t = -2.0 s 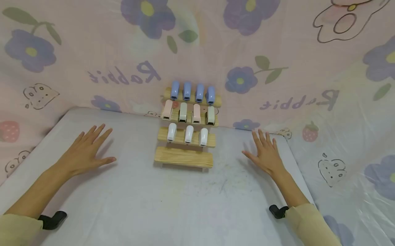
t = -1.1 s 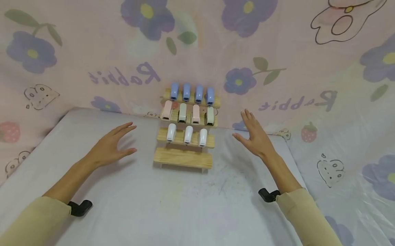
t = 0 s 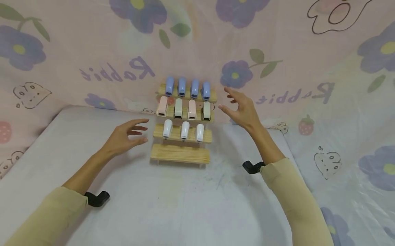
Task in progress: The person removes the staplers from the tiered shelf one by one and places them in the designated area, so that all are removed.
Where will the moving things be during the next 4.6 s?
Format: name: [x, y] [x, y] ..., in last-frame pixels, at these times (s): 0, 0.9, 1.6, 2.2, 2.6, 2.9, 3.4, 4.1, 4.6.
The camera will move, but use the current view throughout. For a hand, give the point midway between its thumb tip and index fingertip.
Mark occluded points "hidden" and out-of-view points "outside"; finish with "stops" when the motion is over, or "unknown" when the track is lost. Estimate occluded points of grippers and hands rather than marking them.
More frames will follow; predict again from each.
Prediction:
blue mini stapler: [206, 90] [206, 89] [209, 90] [219, 93] [225, 97] [226, 102] [222, 111] [222, 119] [220, 123]
left hand: [148, 130] [161, 131] stops
right hand: [224, 97] [208, 89] [210, 89] [220, 92] [226, 96] [228, 102] [224, 111] [223, 118] [221, 122]

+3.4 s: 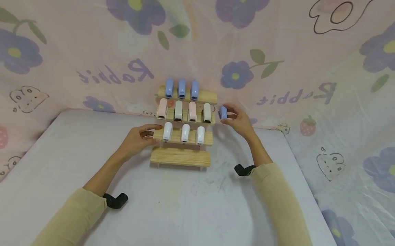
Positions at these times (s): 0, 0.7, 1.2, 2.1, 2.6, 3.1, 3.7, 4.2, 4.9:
blue mini stapler: [223, 113] [222, 121] [221, 125] [218, 127] stops
right hand: [225, 113] [224, 120] [222, 124] [219, 127] [223, 123] [227, 118] [228, 106] [222, 97] [207, 90]

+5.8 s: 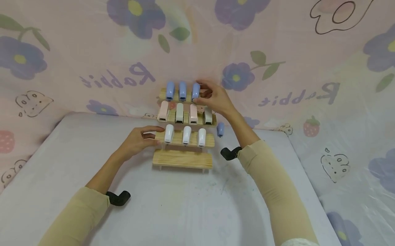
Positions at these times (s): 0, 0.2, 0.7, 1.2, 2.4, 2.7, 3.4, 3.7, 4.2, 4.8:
blue mini stapler: [196, 92] [195, 91] [201, 90] [210, 92] [229, 103] [231, 110] [232, 122] [231, 125] [229, 128] [226, 130]
right hand: [196, 90] [196, 91] [202, 89] [211, 90] [232, 102] [235, 109] [235, 120] [234, 124] [231, 127] [230, 129]

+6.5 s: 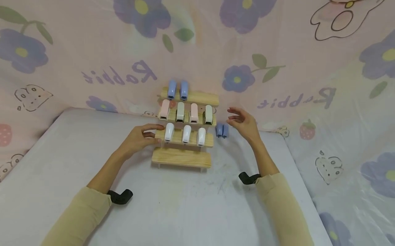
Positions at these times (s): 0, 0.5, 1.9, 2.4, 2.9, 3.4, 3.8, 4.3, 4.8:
blue mini stapler: [184, 90] [184, 90] [184, 90] [184, 90] [183, 89] [184, 89] [186, 88] [192, 88] [202, 90]
right hand: [231, 114] [228, 103] [196, 88] [189, 89] [184, 88] [182, 89] [185, 87] [192, 87] [202, 90]

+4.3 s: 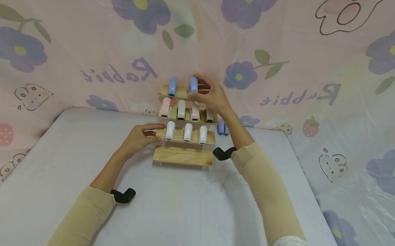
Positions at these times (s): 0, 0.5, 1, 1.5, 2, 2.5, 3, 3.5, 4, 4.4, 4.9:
blue mini stapler: [193, 85] [203, 88] [213, 90] [221, 94] [229, 98] [234, 105] [235, 113] [236, 120] [235, 124] [235, 127] [233, 129]
right hand: [193, 84] [204, 87] [213, 90] [222, 93] [230, 97] [235, 104] [237, 112] [238, 120] [237, 124] [236, 127] [234, 129]

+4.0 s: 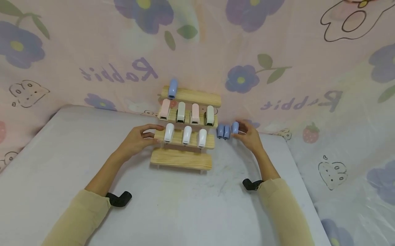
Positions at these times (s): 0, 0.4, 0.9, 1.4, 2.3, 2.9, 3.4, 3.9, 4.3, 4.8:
right hand: [237, 127] [235, 131] [233, 132] [233, 131] [239, 122] [235, 114] [227, 107] [219, 99] [208, 95] [196, 90]

